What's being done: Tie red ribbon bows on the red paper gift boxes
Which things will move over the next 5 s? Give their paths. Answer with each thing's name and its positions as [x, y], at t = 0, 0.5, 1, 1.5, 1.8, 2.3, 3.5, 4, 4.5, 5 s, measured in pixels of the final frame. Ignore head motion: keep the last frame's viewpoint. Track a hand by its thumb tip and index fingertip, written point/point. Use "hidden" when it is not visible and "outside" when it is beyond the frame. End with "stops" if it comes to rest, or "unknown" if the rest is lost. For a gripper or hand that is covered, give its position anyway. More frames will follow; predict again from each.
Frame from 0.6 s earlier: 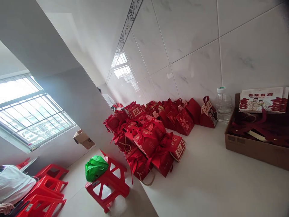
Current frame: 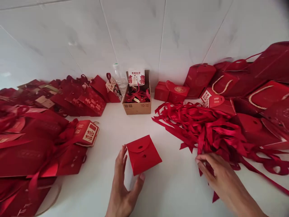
plain red gift box with rounded flaps: [144, 155] [143, 163] [143, 163] [143, 163] [143, 163] [144, 162] [142, 169] [146, 166] stops
red satin ribbon: hidden [181, 137] [179, 140] [169, 185] [167, 169] [156, 153] [147, 152] [163, 158] [160, 162] [147, 159]
left hand: [138, 169]/[120, 147] [137, 163]/[131, 141] [148, 177]/[150, 171] [176, 182]/[179, 207] [136, 180]/[145, 178] [133, 175]/[148, 157] [130, 157]/[135, 159] [139, 168]/[146, 160] [146, 166]/[153, 164] [140, 161]/[145, 163]
right hand: [197, 158]/[196, 160] [184, 141]/[182, 137] [185, 143]/[181, 140] [170, 188]/[162, 179] [168, 166]/[163, 171] [155, 158]/[151, 152] [146, 151]/[141, 151] [160, 159]/[159, 162] [163, 164]/[162, 170] [149, 158]/[148, 163]

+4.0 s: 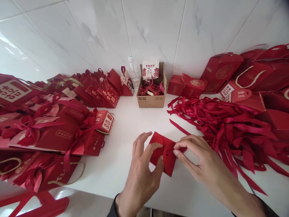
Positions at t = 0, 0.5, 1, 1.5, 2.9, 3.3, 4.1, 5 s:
plain red gift box with rounded flaps: [163, 153] [164, 154] [163, 154] [164, 158] [174, 161] [172, 159] [175, 162] [180, 172]
red satin ribbon: [180, 148] [177, 151] [164, 147] [157, 147] [166, 159] [168, 156] [186, 151] [195, 156]
left hand: [155, 155]/[162, 148] [162, 153]/[170, 152] [157, 148]/[163, 150] [153, 150]/[153, 146] [105, 156]/[99, 159] [147, 159]/[148, 153] [153, 144]/[149, 147] [158, 151]/[152, 158]
right hand: [176, 149]/[175, 151] [179, 153]/[178, 159] [166, 146]/[165, 151] [161, 144]/[161, 150] [198, 153]/[196, 153] [195, 148]/[194, 158] [199, 137]/[191, 139] [218, 131]/[208, 132]

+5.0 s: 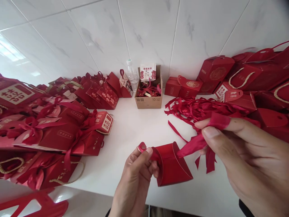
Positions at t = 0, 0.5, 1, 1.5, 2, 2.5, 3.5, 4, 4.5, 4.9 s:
plain red gift box with rounded flaps: [172, 164] [172, 171] [172, 172] [171, 175] [172, 173] [172, 173] [168, 177] [165, 178] [165, 176] [168, 177]
red satin ribbon: [185, 150] [187, 167] [187, 157] [150, 141] [181, 150] [188, 159] [159, 134] [159, 142] [177, 177] [157, 166]
left hand: [153, 148]/[148, 155] [156, 170]/[151, 184] [151, 156]/[147, 148] [162, 149]/[159, 155] [149, 145]/[153, 149] [127, 142]/[139, 145] [163, 154]/[156, 163] [168, 144]/[164, 163] [171, 158]/[174, 168] [159, 155]/[173, 152]

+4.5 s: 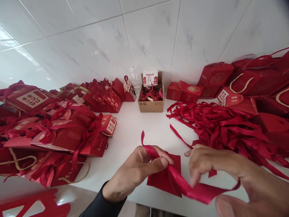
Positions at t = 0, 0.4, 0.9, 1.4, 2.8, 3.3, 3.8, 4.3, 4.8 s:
plain red gift box with rounded flaps: [165, 174] [168, 176] [166, 173] [164, 173] [178, 182] [177, 183] [174, 181] [172, 179] [172, 175]
red satin ribbon: [176, 175] [158, 166] [162, 159] [164, 169] [175, 179] [175, 179] [174, 177] [172, 175] [167, 169]
left hand: [171, 158]/[174, 167] [160, 156]/[173, 153] [155, 158]/[155, 162] [145, 160]/[142, 161] [160, 173]/[159, 171] [156, 168]/[153, 160] [143, 161]/[140, 164] [150, 173]/[151, 181] [161, 173]/[164, 158]
right hand: [210, 192]/[195, 182] [165, 153]/[158, 153] [179, 151]/[178, 158] [195, 166]/[198, 173] [187, 168]/[189, 176] [190, 170]/[193, 180] [193, 174]/[192, 171] [193, 177]/[191, 171] [172, 174]/[165, 168]

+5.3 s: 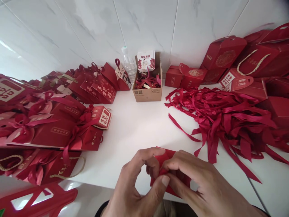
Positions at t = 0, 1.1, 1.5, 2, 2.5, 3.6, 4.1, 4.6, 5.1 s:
plain red gift box with rounded flaps: [170, 171] [173, 173] [174, 173] [173, 173] [174, 173] [175, 172] stops
red satin ribbon: [163, 169] [170, 164] [168, 164] [171, 162] [171, 159] [174, 153] [167, 161] [171, 163] [171, 163]
left hand: [161, 171]/[163, 154] [160, 154]/[167, 153] [166, 156]/[163, 160] [172, 162]/[176, 169] [175, 157]/[178, 168] [171, 147]/[178, 170] [180, 162]/[174, 160] [162, 164]/[177, 159] [159, 165]/[168, 167]
right hand: [167, 171]/[161, 174] [191, 165]/[187, 158] [180, 168]/[170, 159] [182, 162]/[177, 161] [190, 181]/[173, 178] [183, 154]/[174, 151] [183, 162]/[171, 147] [176, 161]/[167, 147] [174, 158]/[174, 166]

